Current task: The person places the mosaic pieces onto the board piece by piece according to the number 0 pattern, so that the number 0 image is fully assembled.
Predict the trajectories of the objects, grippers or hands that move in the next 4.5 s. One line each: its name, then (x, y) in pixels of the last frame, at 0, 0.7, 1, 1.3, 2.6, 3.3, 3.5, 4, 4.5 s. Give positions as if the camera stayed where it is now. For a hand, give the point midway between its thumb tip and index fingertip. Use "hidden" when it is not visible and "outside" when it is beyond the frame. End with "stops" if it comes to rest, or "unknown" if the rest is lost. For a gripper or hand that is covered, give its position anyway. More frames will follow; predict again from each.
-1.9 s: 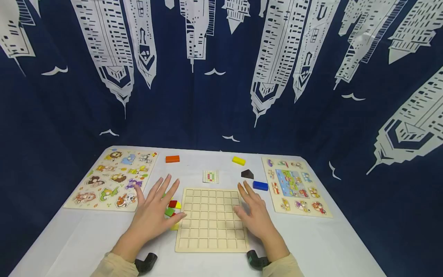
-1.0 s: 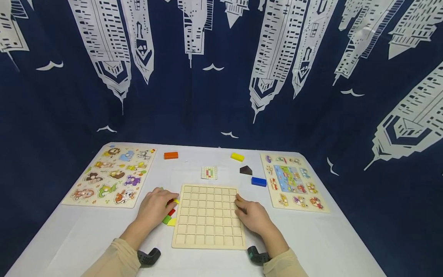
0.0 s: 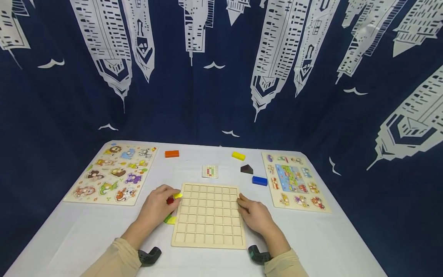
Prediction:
yellow quarter-circle tile: (178, 195) (195, 198) (198, 196) (200, 197) stops
green square tile: hidden (161, 189) (161, 189) (161, 189) (161, 189) (161, 189) (161, 188) (185, 186) (207, 196)
left hand: (185, 197) (203, 199) (204, 196) (207, 198) (207, 197) (165, 188) (165, 188) (188, 187) (212, 198)

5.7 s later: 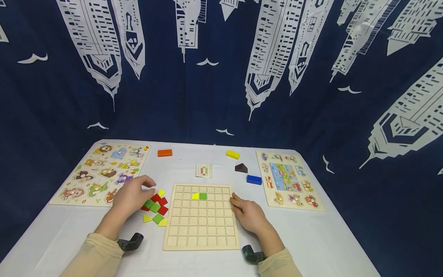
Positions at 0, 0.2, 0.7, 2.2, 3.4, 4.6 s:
red square tile: (156, 198) (156, 198) (158, 196) (195, 207) (193, 203) (193, 203)
red square tile: (163, 202) (163, 202) (163, 202) (163, 202) (163, 202) (183, 205)
left hand: (161, 189) (161, 199) (160, 201) (199, 211) (162, 195) (186, 209)

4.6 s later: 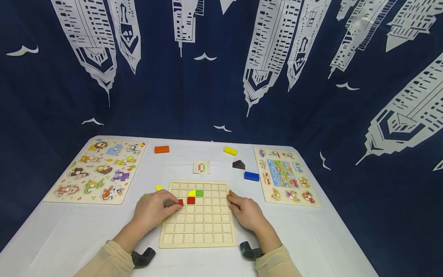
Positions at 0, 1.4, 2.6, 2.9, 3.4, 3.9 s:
red square tile: (180, 202) (190, 208) stops
red square tile: hidden hidden (156, 204) (185, 218) (191, 218) (190, 217)
left hand: (184, 206) (153, 200) (160, 208) (186, 220) (193, 222) (193, 221)

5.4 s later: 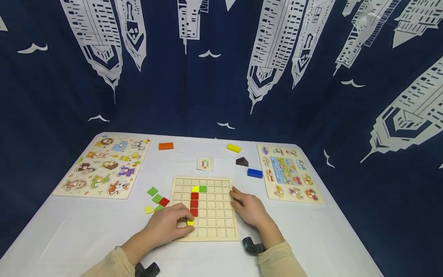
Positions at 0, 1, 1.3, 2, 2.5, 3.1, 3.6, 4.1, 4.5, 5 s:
red square tile: (164, 202) (164, 202) (164, 202) (164, 202) (165, 200) (197, 220) (202, 221) stops
left hand: (198, 226) (201, 224) (199, 223) (168, 199) (170, 199) (202, 220) (207, 224) (206, 222) (192, 203) (153, 207)

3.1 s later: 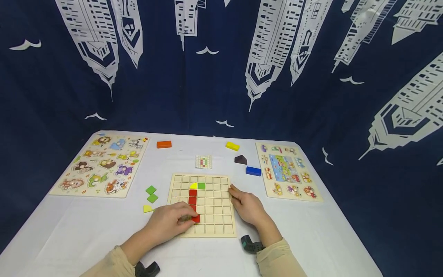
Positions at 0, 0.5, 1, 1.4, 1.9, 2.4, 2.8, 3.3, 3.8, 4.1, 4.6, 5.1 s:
yellow quarter-circle tile: (147, 209) (147, 209) (147, 209) (147, 209) (147, 209) (147, 207) (150, 203) (186, 192) (209, 187) stops
left hand: (200, 218) (205, 222) (205, 221) (190, 201) (151, 206) (152, 208) (155, 204) (191, 193) (213, 189) (213, 190) (184, 174) (155, 190)

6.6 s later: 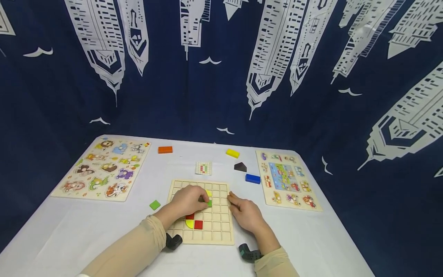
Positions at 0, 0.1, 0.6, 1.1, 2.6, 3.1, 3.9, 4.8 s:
green square tile: (155, 205) (155, 205) (155, 205) (155, 205) (191, 208) (208, 211) (207, 207) (207, 207)
left hand: (213, 205) (213, 204) (214, 201) (217, 202) (195, 209) (212, 213) (196, 204) (161, 215)

